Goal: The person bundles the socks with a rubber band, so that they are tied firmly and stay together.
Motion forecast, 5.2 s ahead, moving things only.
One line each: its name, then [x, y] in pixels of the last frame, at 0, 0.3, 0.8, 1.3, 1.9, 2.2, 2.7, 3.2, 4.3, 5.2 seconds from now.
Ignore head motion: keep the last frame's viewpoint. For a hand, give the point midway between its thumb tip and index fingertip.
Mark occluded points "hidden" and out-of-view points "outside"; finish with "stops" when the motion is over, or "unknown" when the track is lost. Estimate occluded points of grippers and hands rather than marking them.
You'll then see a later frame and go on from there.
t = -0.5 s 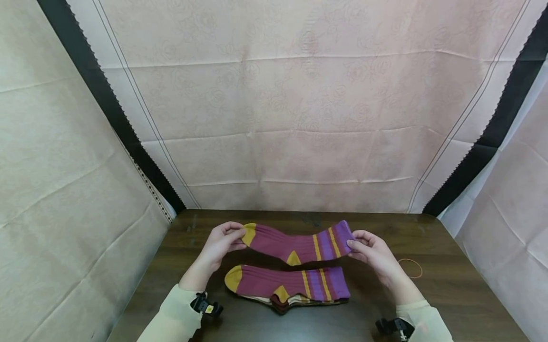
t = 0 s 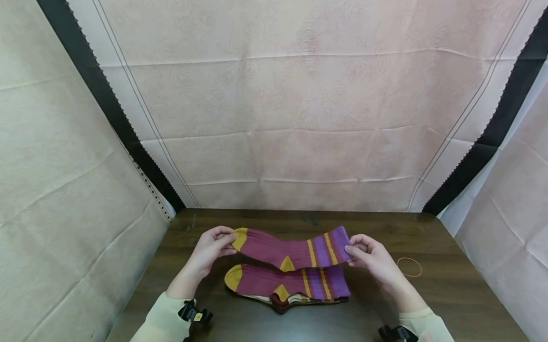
maroon sock with purple striped cuff: [289, 254] [288, 257] [287, 269] [287, 276] [286, 279] [286, 281] [287, 281] [292, 278] [284, 277] [288, 275]
stack of socks: [287, 287] [287, 287] [287, 287] [287, 287] [287, 287] [287, 287] [287, 287] [295, 299] [287, 283] [289, 275]
left hand: [234, 235] [231, 239] [228, 249] [228, 254] [228, 260] [229, 266] [229, 263] [301, 272] [314, 284] [311, 283]
right hand: [345, 247] [344, 254] [346, 264] [346, 269] [342, 273] [340, 282] [339, 278] [331, 277] [331, 258] [395, 258]

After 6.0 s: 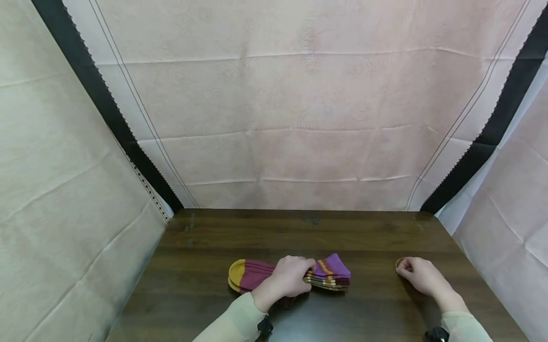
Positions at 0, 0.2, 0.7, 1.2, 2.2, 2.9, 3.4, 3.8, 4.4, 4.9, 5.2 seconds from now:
yellow rubber band: [399, 264] [394, 262] [383, 271] [365, 276] [324, 271] [317, 265] [313, 258] [311, 255] [317, 264] [327, 286] [326, 286]
left hand: [310, 280] [310, 280] [310, 280] [310, 279] [313, 279] [308, 267] [302, 252] [300, 245] [306, 255] [317, 282] [316, 275]
right hand: [397, 269] [392, 260] [376, 257] [358, 270] [318, 274] [321, 262] [313, 259] [309, 266] [314, 290] [324, 302] [321, 308]

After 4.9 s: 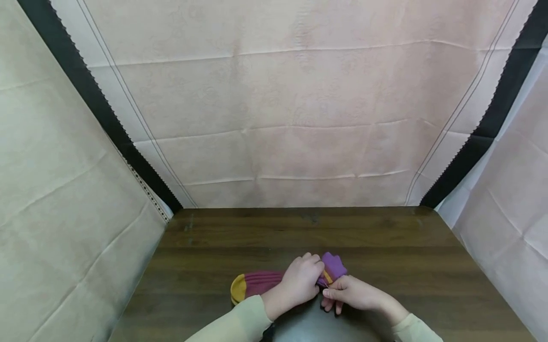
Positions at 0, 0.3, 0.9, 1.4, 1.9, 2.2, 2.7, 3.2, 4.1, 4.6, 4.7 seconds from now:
maroon sock with purple striped cuff: [286, 279] [286, 278] [284, 277] [284, 276] [284, 275] [283, 273] [282, 272] [286, 276] [289, 273] [288, 263] [288, 262]
stack of socks: [290, 286] [291, 287] [290, 288] [290, 289] [291, 288] [290, 285] [289, 285] [290, 283] [291, 281] [293, 273] [292, 273]
yellow rubber band: [325, 283] [324, 283] [319, 273] [323, 284] [315, 271] [312, 261] [312, 258] [321, 277] [320, 276] [321, 270] [321, 268]
left hand: [316, 279] [315, 272] [312, 269] [320, 275] [310, 265] [304, 257] [303, 256] [315, 279] [312, 285] [302, 279] [302, 278]
right hand: [323, 299] [320, 305] [315, 283] [314, 290] [316, 291] [321, 272] [332, 251] [329, 260] [329, 274] [329, 267] [330, 264]

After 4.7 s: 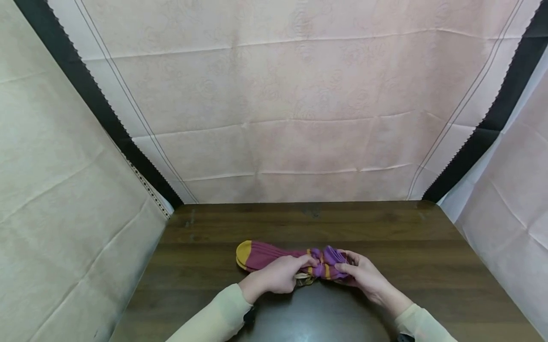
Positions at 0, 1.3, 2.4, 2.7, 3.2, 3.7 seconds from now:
left hand: [305, 273] [324, 275] [312, 277] stops
right hand: [332, 260] [324, 267] [319, 275] [320, 272] [323, 271] [332, 268]

